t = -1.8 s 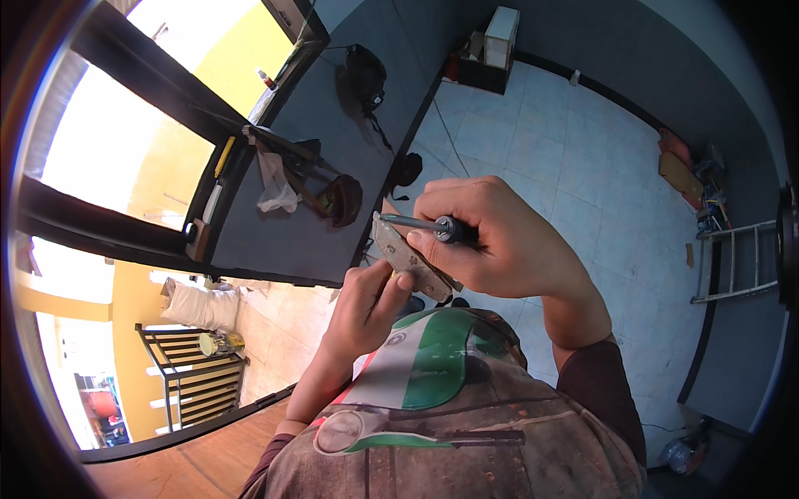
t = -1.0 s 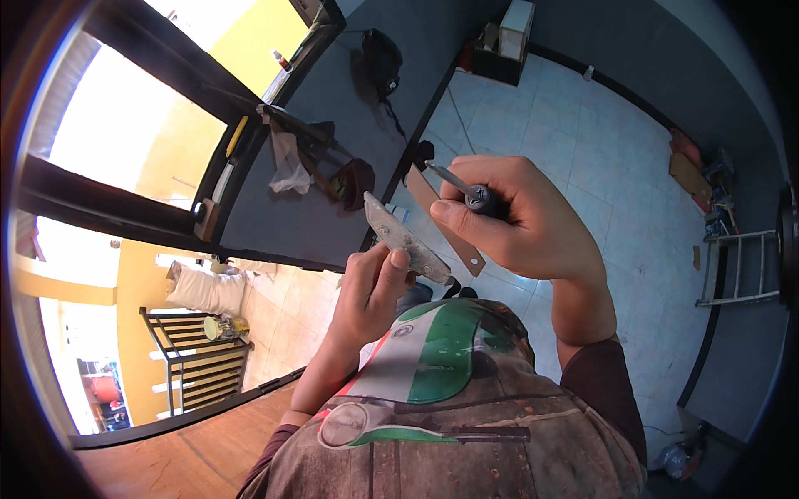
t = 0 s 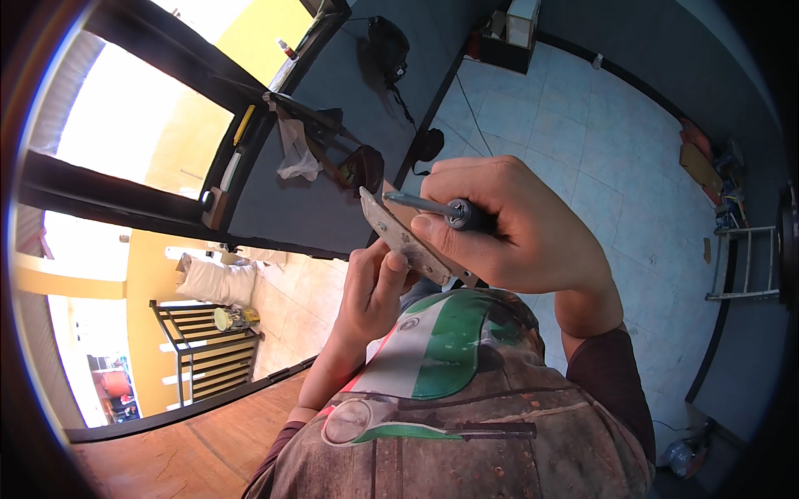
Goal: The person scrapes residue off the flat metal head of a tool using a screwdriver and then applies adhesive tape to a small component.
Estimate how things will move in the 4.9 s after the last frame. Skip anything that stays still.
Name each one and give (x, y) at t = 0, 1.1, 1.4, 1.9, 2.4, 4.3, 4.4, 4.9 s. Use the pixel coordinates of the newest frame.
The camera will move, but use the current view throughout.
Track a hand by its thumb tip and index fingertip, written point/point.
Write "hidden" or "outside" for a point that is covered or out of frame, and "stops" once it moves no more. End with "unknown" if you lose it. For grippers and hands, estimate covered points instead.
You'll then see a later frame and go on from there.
long-handled metal scraper: (402, 240) (405, 235) (391, 233) (390, 240) (407, 230) (360, 270) stops
black-handled screwdriver: (457, 213) (457, 224) (444, 238) (425, 235) (435, 223) (431, 203) (416, 232) (422, 211)
thin metal scraper blade: (412, 222) (405, 210) (392, 212) (386, 206) (398, 195) (357, 257) stops
left hand: (392, 248)/(421, 254) (412, 250)/(413, 254) (407, 257)/(410, 257) (415, 259)/(411, 259) (420, 251)/(423, 249) (335, 261)/(365, 305) unknown
right hand: (426, 227)/(470, 227) (431, 223)/(451, 230) (428, 242)/(435, 241) (421, 236)/(423, 230) (435, 237)/(435, 217) (443, 205)/(432, 200) (432, 225)/(423, 221) (436, 212)/(428, 207)

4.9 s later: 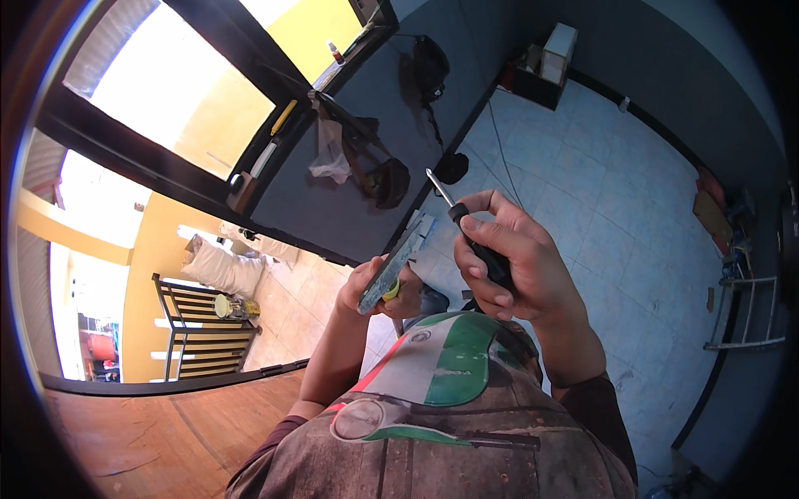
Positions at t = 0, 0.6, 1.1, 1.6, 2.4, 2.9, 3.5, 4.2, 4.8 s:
long-handled metal scraper: (388, 272) (368, 200) (389, 197) (405, 194) (405, 182) (412, 182) (395, 193) (383, 198) (388, 197)
black-handled screwdriver: (461, 215) (472, 211) (489, 166) (433, 183) (448, 189) (405, 210) (436, 185) (481, 168) (447, 189)
thin metal scraper blade: (388, 258) (365, 181) (389, 178) (404, 176) (403, 165) (415, 164) (390, 177) (378, 183) (383, 183)
left hand: (363, 257)/(382, 307) (364, 205)/(400, 220) (408, 202)/(406, 206) (426, 205)/(420, 198) (419, 205)/(415, 194) (419, 218)/(409, 187) (420, 208)/(413, 196) (404, 209)/(402, 210) (408, 206)/(406, 200)
right hand: (474, 216)/(466, 213) (471, 217)/(458, 205) (486, 197)/(495, 151) (439, 210)/(444, 181) (453, 219)/(457, 179) (429, 234)/(410, 210) (460, 191)/(463, 162) (487, 181)/(483, 164) (473, 188)/(468, 178)

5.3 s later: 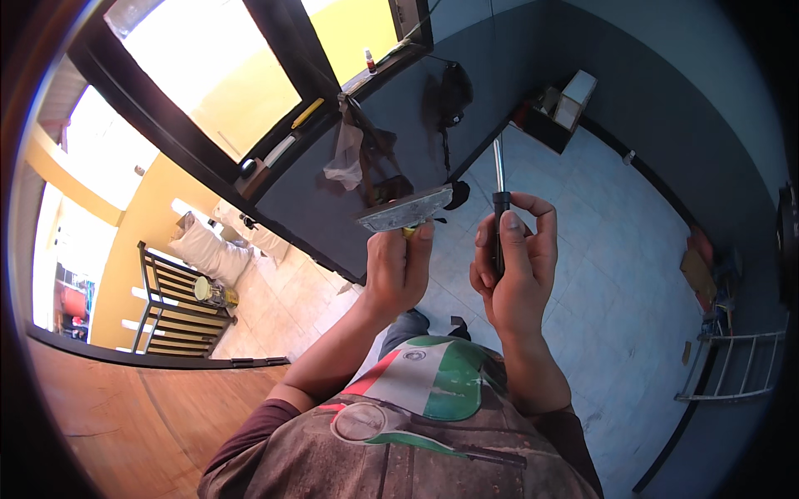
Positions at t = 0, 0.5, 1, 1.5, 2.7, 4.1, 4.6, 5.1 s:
long-handled metal scraper: (407, 213) (395, 210) (373, 171) (376, 160) (333, 233) (386, 170) (406, 173) (432, 175)
black-handled screwdriver: (502, 203) (505, 203) (482, 246) (469, 233) (477, 200) (463, 237) (476, 217) (495, 208)
thin metal scraper blade: (404, 200) (392, 192) (364, 152) (365, 140) (324, 208) (388, 145) (411, 150) (440, 158)
left hand: (425, 228)/(424, 225) (413, 224)/(415, 228) (379, 183)/(408, 175) (390, 171)/(416, 160) (270, 181)/(328, 281) (395, 182)/(406, 188) (418, 187)/(418, 167) (440, 193)/(440, 160)
right hand: (511, 215)/(507, 202) (505, 216)/(509, 193) (475, 260)/(486, 223) (470, 247)/(474, 210) (441, 208)/(433, 183) (446, 246)/(460, 208) (460, 228)/(473, 194) (497, 224)/(502, 186)

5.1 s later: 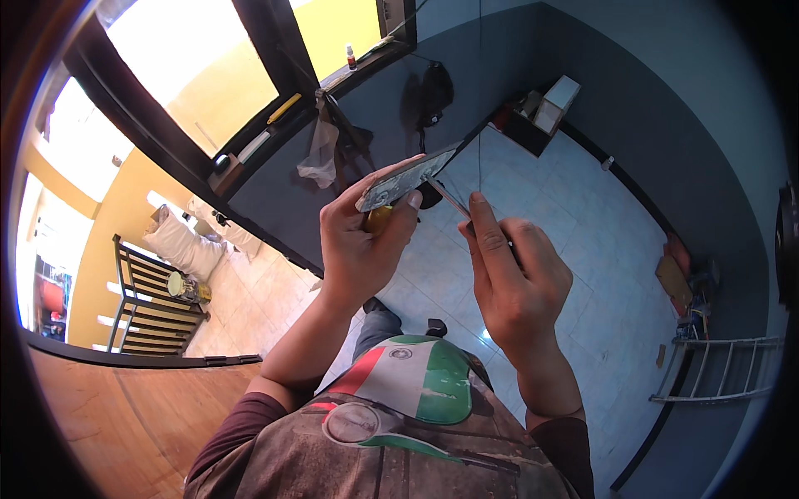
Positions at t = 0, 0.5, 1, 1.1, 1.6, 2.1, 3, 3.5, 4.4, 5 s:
long-handled metal scraper: (404, 183) (415, 194) (409, 201) (410, 206) (402, 191) (398, 196) (391, 182) (398, 182) (410, 196) (409, 195)
black-handled screwdriver: (468, 221) (473, 234) (453, 228) (448, 230) (447, 232) (432, 217) (459, 220) (483, 234) (434, 246) (439, 250)
thin metal scraper blade: (413, 166) (425, 178) (424, 185) (425, 191) (417, 177) (411, 185) (398, 166) (406, 168) (424, 176) (423, 178)
left hand: (413, 202)/(414, 167) (420, 206)/(428, 170) (411, 212)/(423, 178) (412, 216)/(426, 182) (402, 204)/(415, 172) (397, 203)/(416, 176) (397, 202)/(394, 215) (392, 190)/(405, 199) (358, 193)/(422, 200) (400, 254)/(421, 171)
right hand: (470, 237)/(477, 198) (457, 241)/(472, 220) (446, 236)/(461, 229) (443, 243)/(457, 238) (434, 229)/(430, 232) (432, 219)/(426, 236) (454, 225)/(466, 204) (465, 236)/(474, 225) (428, 255)/(438, 225) (433, 256)/(432, 250)

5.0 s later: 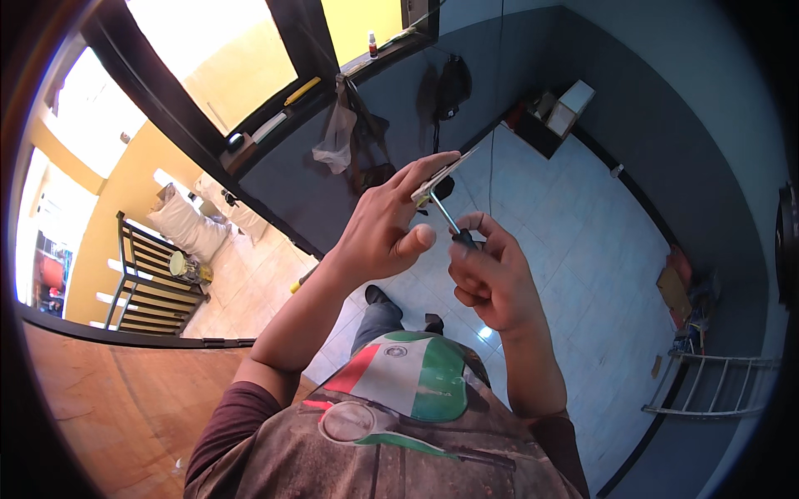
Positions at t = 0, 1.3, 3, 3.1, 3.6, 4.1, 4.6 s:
long-handled metal scraper: (437, 181) (443, 175) (467, 205) (469, 216) (484, 218) (502, 231) (492, 237)
black-handled screwdriver: (462, 238) (479, 180) (493, 250) (493, 255) (529, 278) (516, 275) (501, 274)
thin metal scraper blade: (452, 165) (458, 159) (481, 187) (485, 200) (502, 203) (520, 219) (509, 229)
left hand: (430, 237)/(446, 159) (435, 238)/(462, 178) (411, 174)/(473, 176) (416, 172)/(478, 191) (460, 246)/(479, 250) (470, 229)/(497, 253) (462, 231)/(477, 269)
right hand: (456, 243)/(454, 238) (465, 196)/(478, 180) (508, 270)/(502, 225) (510, 277)/(502, 230) (514, 283)/(535, 256) (503, 283)/(518, 268) (488, 280)/(503, 266)

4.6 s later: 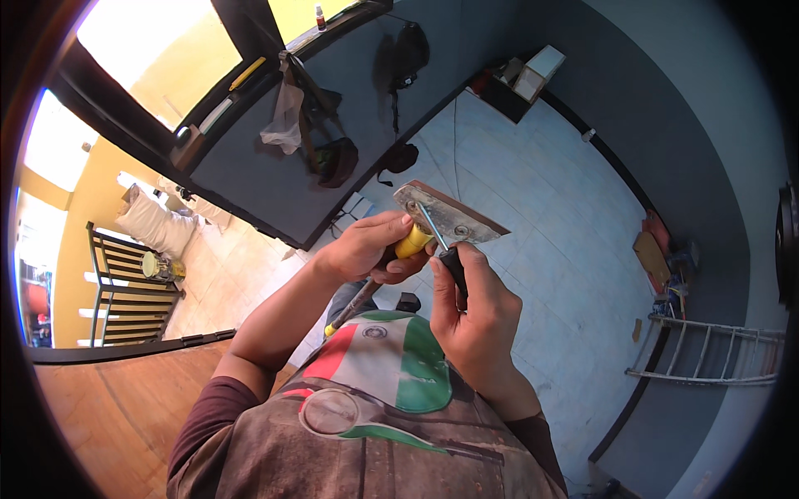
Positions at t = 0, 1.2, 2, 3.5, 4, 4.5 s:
long-handled metal scraper: (441, 216) (437, 192) (460, 185) (430, 172) (409, 173) (388, 201)
black-handled screwdriver: (451, 258) (442, 275) (461, 223) (491, 238) (430, 238) (426, 247)
thin metal scraper blade: (461, 206) (454, 178) (476, 171) (447, 155) (427, 153) (406, 180)
left hand: (406, 212)/(427, 252) (422, 186)/(428, 220) (432, 174)/(440, 216) (405, 169)/(417, 217) (357, 152)/(407, 218) (345, 202)/(398, 240)
right hand: (436, 266)/(453, 250) (420, 279)/(447, 255) (447, 233)/(469, 228) (455, 245)/(481, 219) (420, 254)/(436, 233) (449, 264)/(435, 225)

